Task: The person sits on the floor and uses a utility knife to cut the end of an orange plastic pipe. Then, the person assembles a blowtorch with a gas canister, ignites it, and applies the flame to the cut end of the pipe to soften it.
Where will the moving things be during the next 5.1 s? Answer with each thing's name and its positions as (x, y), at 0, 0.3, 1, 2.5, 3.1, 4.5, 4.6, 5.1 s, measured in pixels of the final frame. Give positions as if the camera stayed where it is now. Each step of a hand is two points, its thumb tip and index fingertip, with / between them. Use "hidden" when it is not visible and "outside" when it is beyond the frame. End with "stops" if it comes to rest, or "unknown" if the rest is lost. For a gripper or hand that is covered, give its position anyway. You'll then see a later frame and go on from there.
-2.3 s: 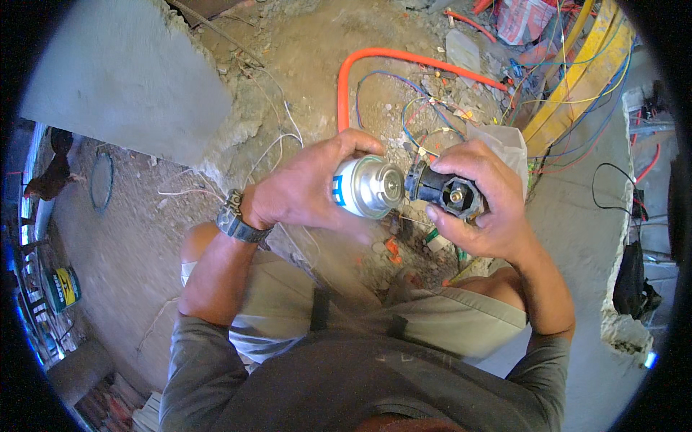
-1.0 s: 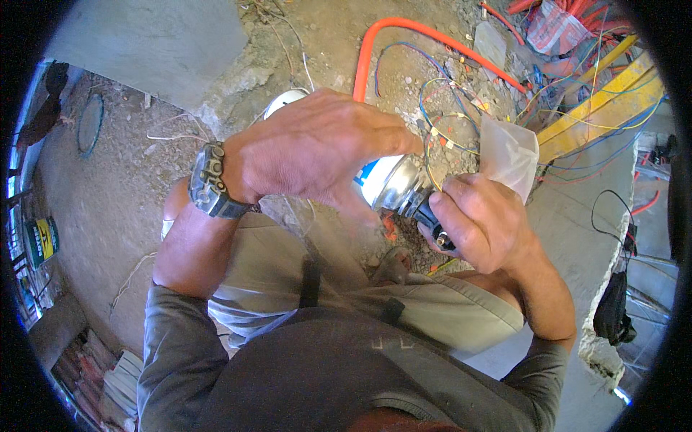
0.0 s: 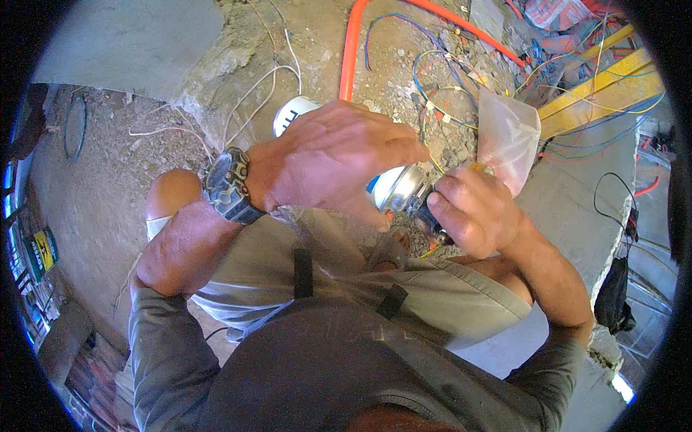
blue and white gas canister: (387, 184) (388, 162) (283, 62) (422, 140) (414, 71) (427, 100) (427, 103) (258, 375)
black blowtorch head with metal nozzle: (430, 214) (456, 186) outside (404, 14) outside (442, 24) (442, 24) hidden
small green lighter: hidden hidden hidden (536, 118) (467, 112) (493, 108) (498, 115) (513, 85)
left hand: (375, 214)/(421, 154) (392, 191)/(430, 121) (251, 13)/outside (441, 99)/(398, 44) (420, 82)/(416, 2) (432, 107)/(437, 34) (437, 114)/(443, 38) unknown
right hand: (433, 222)/(433, 200) (432, 200)/(448, 159) (489, 189)/(510, 144) (532, 105)/(526, 97) (453, 79)/(446, 83) (453, 104)/(462, 86) (458, 113)/(466, 87) (486, 78)/(487, 72)

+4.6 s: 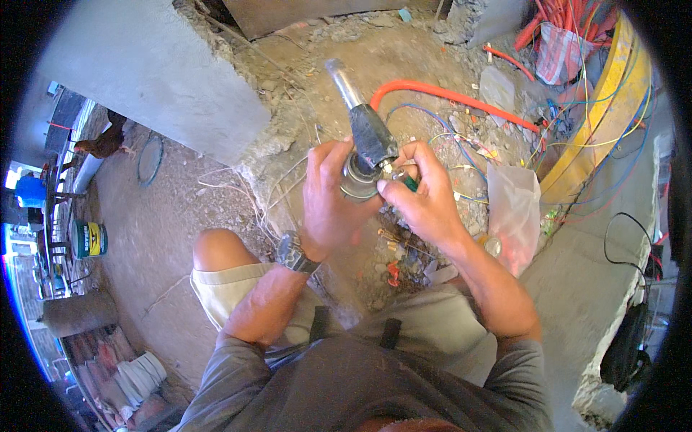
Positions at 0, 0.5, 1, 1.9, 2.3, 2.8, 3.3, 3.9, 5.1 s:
blue and white gas canister: (359, 179) (215, 239) (229, 234) (223, 211) (219, 208) (206, 210) (204, 214) (203, 215) (206, 209)
black blowtorch head with metal nozzle: (365, 124) (183, 132) (229, 155) (220, 129) (216, 126) (195, 143) (188, 150) (192, 149) (196, 145)
small green lighter: (407, 179) (413, 154) (385, 150) (377, 181) (366, 180) (385, 151) (369, 158) (365, 169) (289, 142)
left hand: (380, 187)/(352, 138) (166, 257)/(208, 159) (208, 209)/(215, 156) (206, 170)/(201, 136) (179, 158)/(181, 149) (154, 171)/(165, 167) (145, 177)/(159, 181) (152, 176)/(164, 180) (152, 175)/(163, 172)
right hand: (383, 184)/(394, 164) (401, 154)/(409, 149) (391, 132)/(384, 131) (379, 146)/(380, 155) (366, 151)/(369, 163) (380, 141)/(391, 154) (366, 128)/(367, 144) (364, 141)/(365, 155) (303, 116)/(309, 123)

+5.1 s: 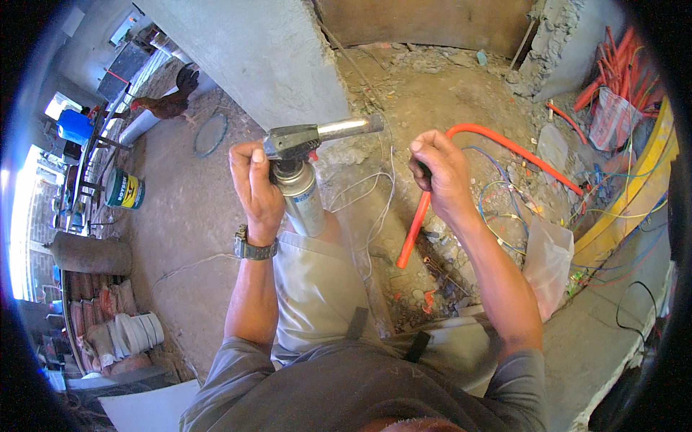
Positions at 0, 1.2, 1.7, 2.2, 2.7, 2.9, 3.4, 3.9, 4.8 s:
blue and white gas canister: (302, 200) (296, 200) (301, 186) (335, 160) (342, 170) (351, 173) (480, 181) (512, 222) (507, 265)
black blowtorch head with metal nozzle: (307, 138) (296, 138) (310, 125) (336, 82) (337, 105) (347, 110) (463, 131) (513, 167) (530, 242)
small green lighter: (423, 167) (419, 236) hidden hidden hidden hidden (452, 306) stops
left hand: (255, 152)/(264, 153) (253, 158)/(254, 151) (290, 151)/(271, 122) (310, 115)/(288, 85) (314, 131)/(300, 105) (329, 134)/(313, 109) (502, 125)/(465, 83) (523, 208)/(500, 150) (423, 210)/(412, 207)
right hand: (415, 144)/(415, 150) (408, 238)/(415, 241) (432, 279)/(435, 276) (442, 288)/(444, 287) (442, 295)/(446, 293) (438, 272)/(445, 269) (464, 196)/(498, 133) (490, 215)/(518, 182) (492, 279)/(517, 243)

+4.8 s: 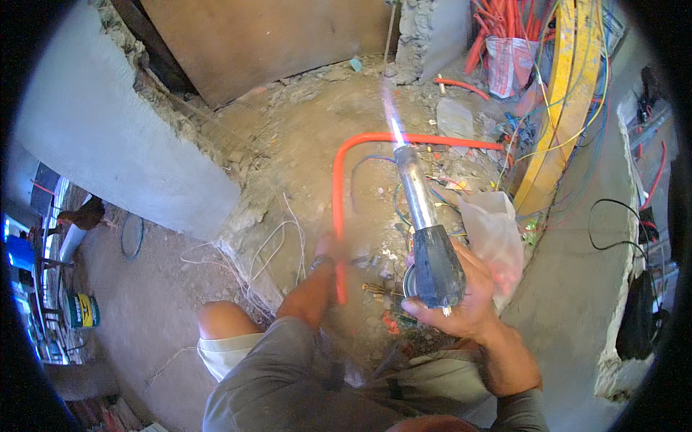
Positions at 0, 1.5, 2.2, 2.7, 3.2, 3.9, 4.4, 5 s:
blue and white gas canister: (413, 283) (432, 313) (447, 311) (438, 333) (444, 331) (435, 320) (426, 356) (416, 355)
black blowtorch head with metal nozzle: (431, 246) (467, 246) (476, 244) (452, 272) (475, 273) (477, 232) (475, 261) (470, 262)
long bent orange plastic pipe: (362, 138) (41, 298) (55, 324) (51, 301) (63, 315) (160, 344) (146, 368) (151, 367)
left hand: (343, 239)/(331, 240) (123, 243)/(159, 259) (109, 258)/(147, 266) (110, 250)/(146, 265) (98, 210)/(125, 226) (179, 278)/(176, 267) (190, 294)/(173, 282) (201, 313)/(185, 297)
right hand: (402, 305)/(414, 256) (443, 294)/(448, 271) (464, 289)/(460, 270) (449, 325)/(443, 299) (469, 325)/(456, 299) (482, 299)/(458, 279) (478, 318)/(449, 303) (468, 329)/(439, 310)

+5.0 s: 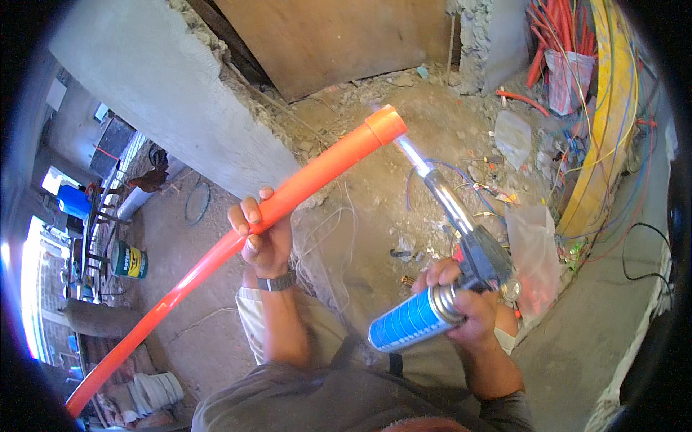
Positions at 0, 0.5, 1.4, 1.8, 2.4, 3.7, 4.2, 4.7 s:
blue and white gas canister: (414, 320) (459, 307) (440, 302) (440, 296) (438, 298) (422, 303) (417, 307) (419, 299)
black blowtorch head with metal nozzle: (477, 244) (547, 234) (503, 236) (501, 231) (494, 241) (486, 225) (470, 237) (458, 224)
long bent orange plastic pipe: (195, 278) (190, 288) (264, 229) (292, 209) (247, 217) (170, 215) (170, 219) (175, 222)
left hand: (251, 247)/(242, 234) (220, 242)/(212, 233) (254, 228)/(263, 222) (278, 212)/(287, 209) (262, 224)/(251, 222) (312, 167)/(304, 151) (307, 170)/(301, 157) (314, 176)/(307, 161)
right hand: (464, 306)/(445, 285) (533, 294)/(511, 272) (494, 288)/(478, 267) (489, 284)/(475, 260) (478, 294)/(468, 267) (466, 270)/(456, 257) (444, 277)/(440, 262) (436, 270)/(433, 255)

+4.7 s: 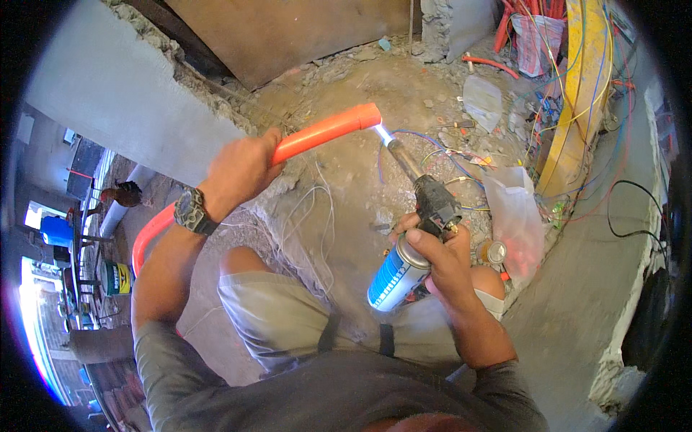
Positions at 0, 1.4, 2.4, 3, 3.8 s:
blue and white gas canister: (398, 274) (397, 292) stops
black blowtorch head with metal nozzle: (429, 194) (448, 211) (436, 197) (448, 194) (455, 198)
long bent orange plastic pipe: (149, 232) (227, 248) (231, 249) (291, 158) (90, 227)
left hand: (278, 162)/(270, 148) (300, 190)/(285, 183) (309, 197)/(293, 189) (300, 184)/(285, 168) (256, 151)/(236, 127)
right hand: (412, 244)/(408, 229) (431, 266)/(420, 241) (418, 244)/(411, 232) (436, 242)/(420, 237) (442, 239)/(417, 233)

